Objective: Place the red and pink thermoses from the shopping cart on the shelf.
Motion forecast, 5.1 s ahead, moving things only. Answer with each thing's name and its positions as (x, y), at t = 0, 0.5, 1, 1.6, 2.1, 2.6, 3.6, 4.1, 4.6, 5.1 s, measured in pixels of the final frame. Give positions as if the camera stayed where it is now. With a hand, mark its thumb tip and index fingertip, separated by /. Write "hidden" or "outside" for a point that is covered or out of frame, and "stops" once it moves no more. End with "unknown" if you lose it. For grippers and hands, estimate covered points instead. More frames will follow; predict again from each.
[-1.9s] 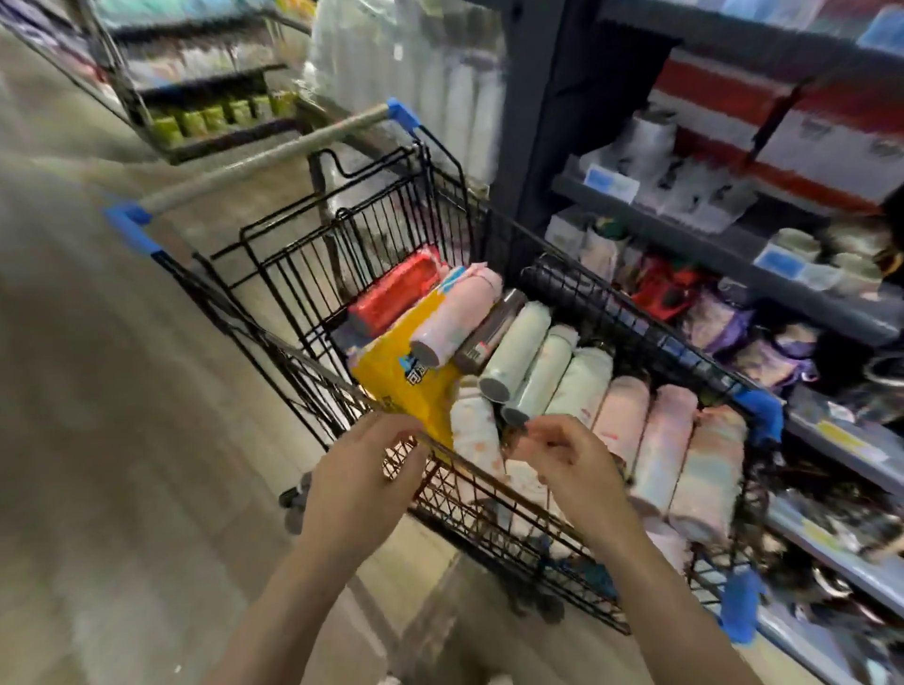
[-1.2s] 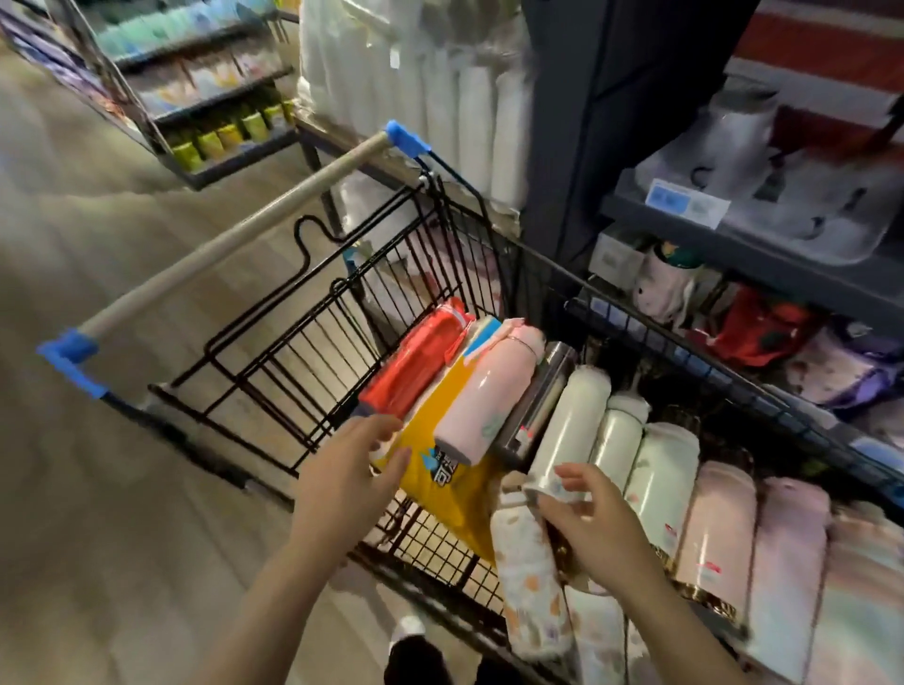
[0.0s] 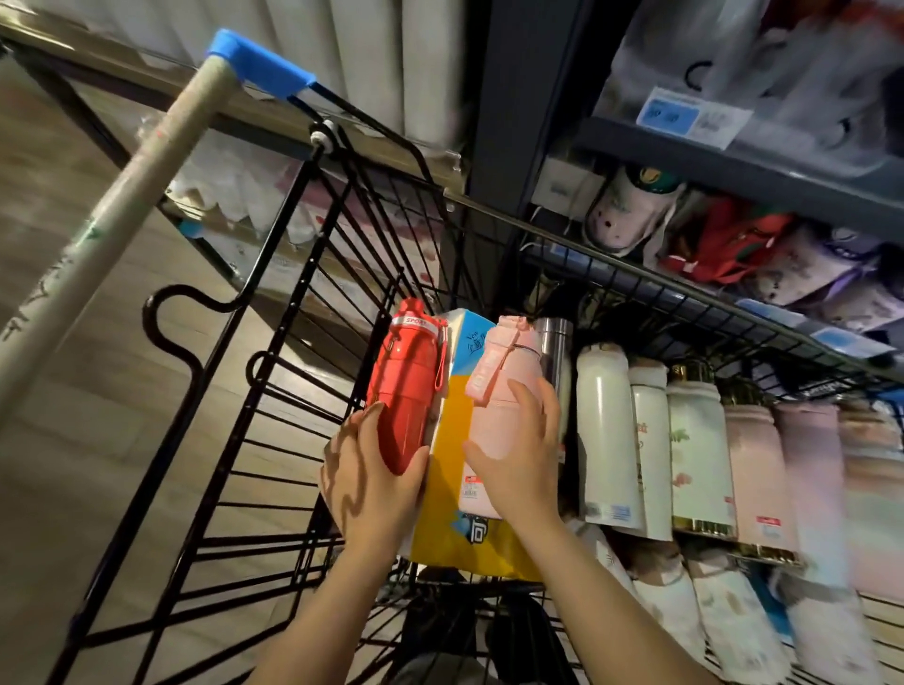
red bottle with strap: (405, 388) (408, 390) (403, 389) (490, 406) (503, 416) (504, 407) outside hidden hidden hidden
pink bottle with strap: (501, 410) (502, 411) (503, 412) (584, 407) (665, 439) (697, 468) hidden hidden hidden hidden
left hand: (424, 445)/(373, 402) (412, 433)/(386, 405) (434, 443)/(381, 386) (514, 459)/(457, 381) (521, 450)/(486, 415) (546, 473)/(510, 390) unknown
right hand: (467, 439)/(509, 380) (454, 446)/(525, 378) (459, 450)/(517, 381) (552, 454)/(623, 368) (635, 482)/(716, 409) (664, 512)/(751, 440) unknown

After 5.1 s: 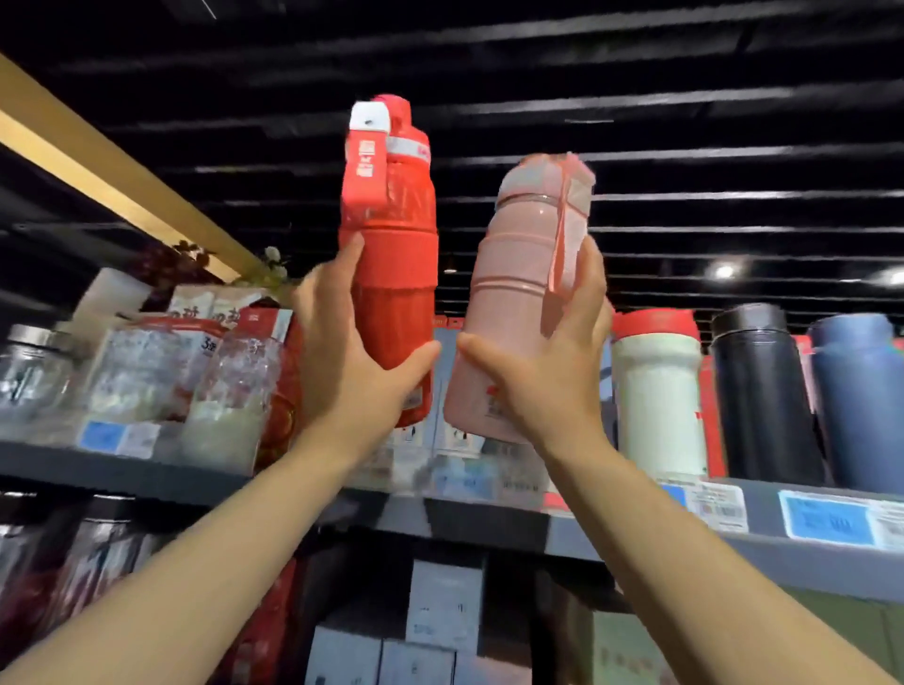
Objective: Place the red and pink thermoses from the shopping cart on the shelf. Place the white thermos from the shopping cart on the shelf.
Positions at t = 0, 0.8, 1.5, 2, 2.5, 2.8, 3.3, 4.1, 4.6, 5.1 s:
red bottle with strap: (390, 261) (373, 377) (346, 375) (365, 377) (365, 377) (358, 377) (336, 380) (349, 400) hidden hidden
pink bottle with strap: (520, 297) (433, 365) (422, 368) (432, 381) (426, 380) (426, 381) (409, 382) (432, 409) hidden hidden
left hand: (433, 349)/(360, 241) (416, 417)/(385, 317) (396, 414)/(348, 327) (408, 422)/(367, 329) (406, 418)/(388, 331) (399, 420)/(388, 333) (390, 402)/(366, 334) outside unknown
right hand: (466, 340)/(576, 233) (422, 397)/(483, 305) (411, 397)/(467, 316) (412, 398)/(461, 323) (414, 423)/(449, 332) (419, 419)/(451, 333) (409, 402)/(434, 368) outside unknown

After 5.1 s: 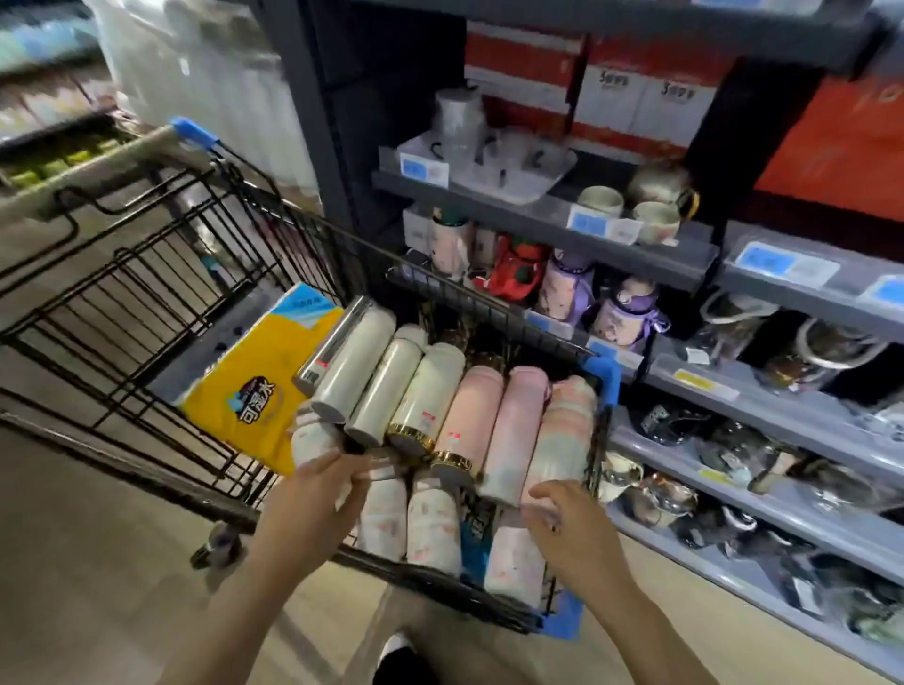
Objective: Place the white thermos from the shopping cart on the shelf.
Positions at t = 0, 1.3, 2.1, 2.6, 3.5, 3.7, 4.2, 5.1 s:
white thermos with brown flip lid: (353, 363) (353, 363) (328, 337) (264, 347) (278, 362) (294, 338) (561, 384) outside
slim white thermos with brown flip lid: (387, 384) (387, 384) (387, 384) (384, 377) (375, 381) (375, 369) (710, 460) hidden
left hand: (367, 481)/(371, 477) (342, 377)/(331, 351) (338, 337)/(322, 300) (276, 347)/(261, 315) (288, 374)/(271, 331) (303, 357)/(282, 311) (581, 442)/(549, 347) outside
right hand: (525, 503)/(522, 487) (397, 412)/(415, 384) (387, 394)/(418, 371) (358, 374)/(389, 345) (353, 373)/(385, 342) (355, 368)/(390, 326) (664, 472)/(844, 431) unknown

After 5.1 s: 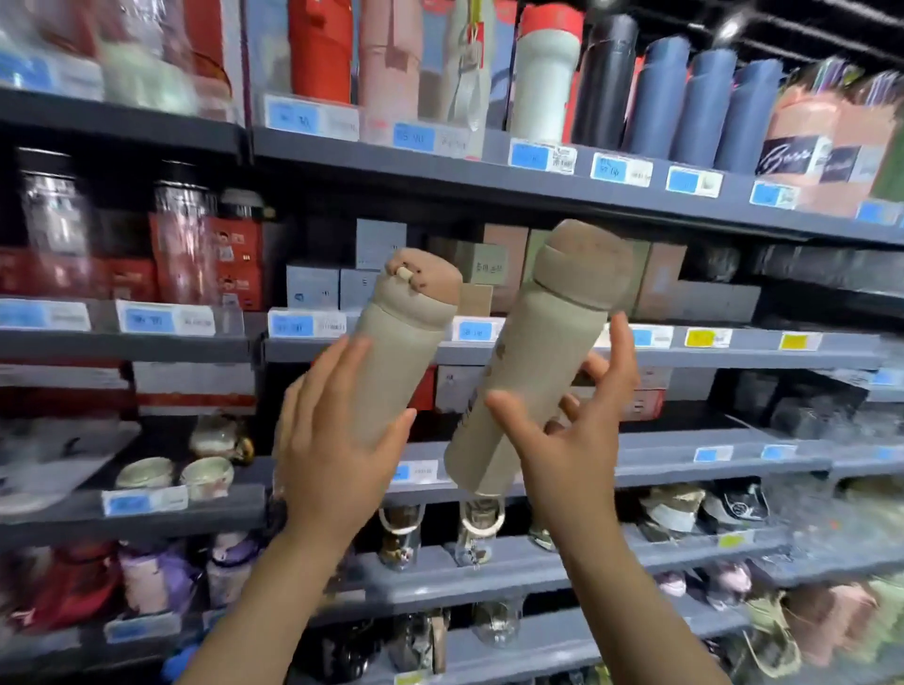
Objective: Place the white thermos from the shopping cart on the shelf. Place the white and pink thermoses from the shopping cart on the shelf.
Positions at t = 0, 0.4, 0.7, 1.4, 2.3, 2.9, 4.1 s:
white thermos with brown flip lid: (391, 360) (333, 223) (359, 240) (346, 244) (321, 238) (319, 234) (323, 293)
slim white thermos with brown flip lid: (537, 360) (454, 212) (457, 225) (430, 254) (386, 253) (385, 250) (387, 301)
left hand: (414, 413)/(354, 335) (330, 264)/(312, 212) (346, 276)/(343, 229) (362, 272)/(312, 216) (346, 267)/(293, 214) (343, 269)/(299, 219) outside
right hand: (493, 394)/(612, 311) (425, 264)/(489, 195) (439, 266)/(489, 209) (421, 283)/(443, 217) (362, 272)/(406, 224) (360, 278)/(405, 229) outside/(262, 662)

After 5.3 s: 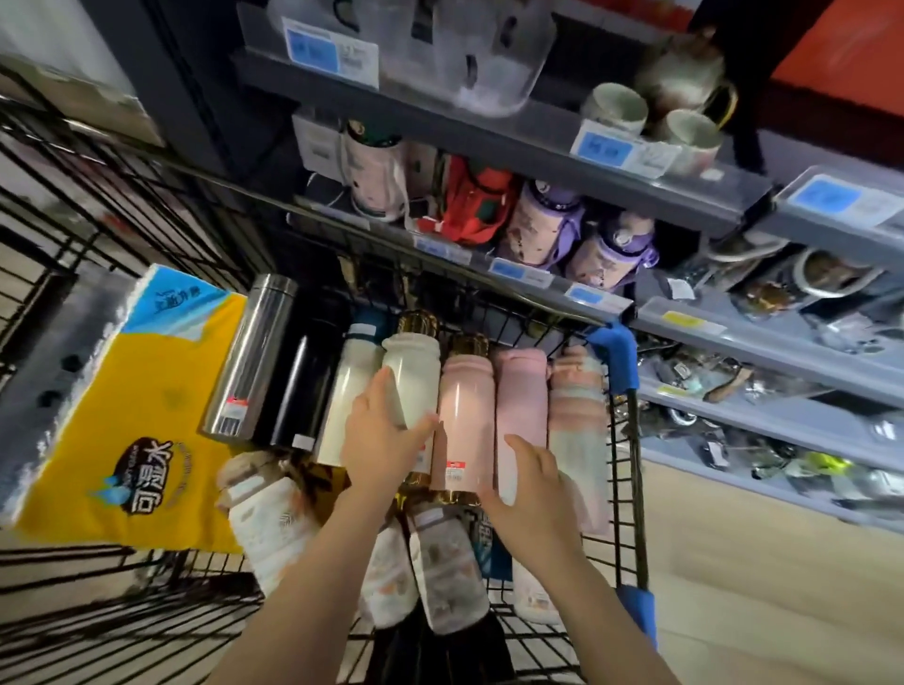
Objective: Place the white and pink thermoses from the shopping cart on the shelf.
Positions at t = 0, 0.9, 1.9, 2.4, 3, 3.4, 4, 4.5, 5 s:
white thermos with gold cap: (411, 391) (322, 407) (577, 425) outside hidden hidden hidden hidden hidden
pink thermos with gold cap: (465, 421) (450, 403) (675, 419) outside hidden hidden outside outside outside
left hand: (434, 412)/(380, 368) (354, 434)/(295, 385) (582, 477)/(500, 384) outside unknown
right hand: (480, 477)/(506, 428) (421, 430)/(467, 378) (620, 473)/(747, 386) unknown

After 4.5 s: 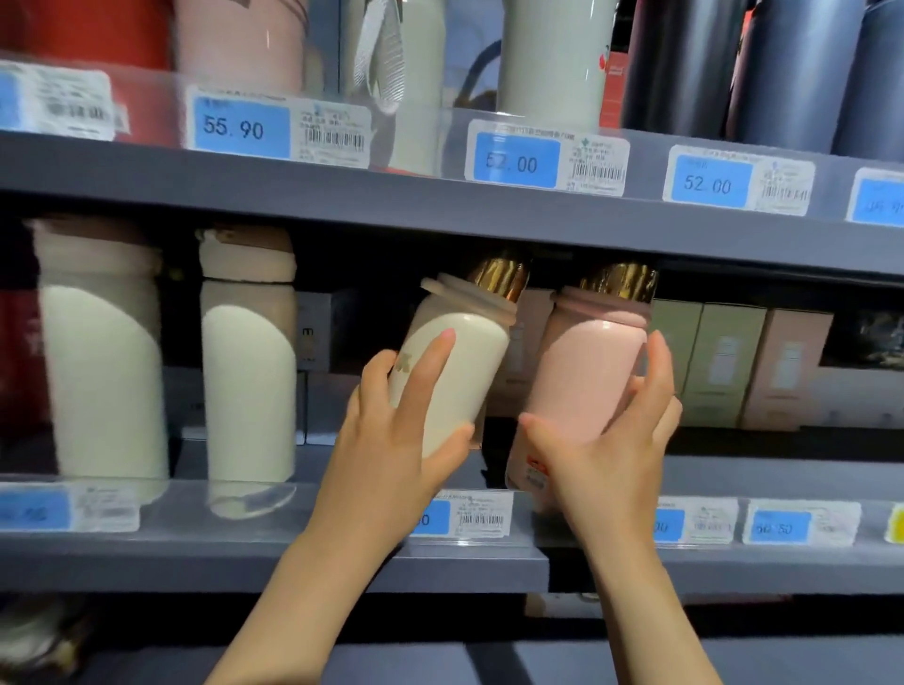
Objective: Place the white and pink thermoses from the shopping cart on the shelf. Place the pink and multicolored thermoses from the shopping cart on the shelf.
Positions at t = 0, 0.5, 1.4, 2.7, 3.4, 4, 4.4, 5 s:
white thermos with gold cap: (449, 364) (387, 375) (379, 370) (357, 371) (362, 512) hidden hidden hidden
pink thermos with gold cap: (583, 384) (563, 380) (548, 382) (545, 385) (545, 385) hidden hidden hidden
left hand: (475, 424)/(451, 326) (427, 430)/(371, 344) (417, 445)/(387, 336) (396, 454)/(389, 367) unknown
right hand: (523, 418)/(651, 331) (511, 431)/(606, 343) (493, 428)/(588, 342) (503, 481)/(592, 394) outside unknown

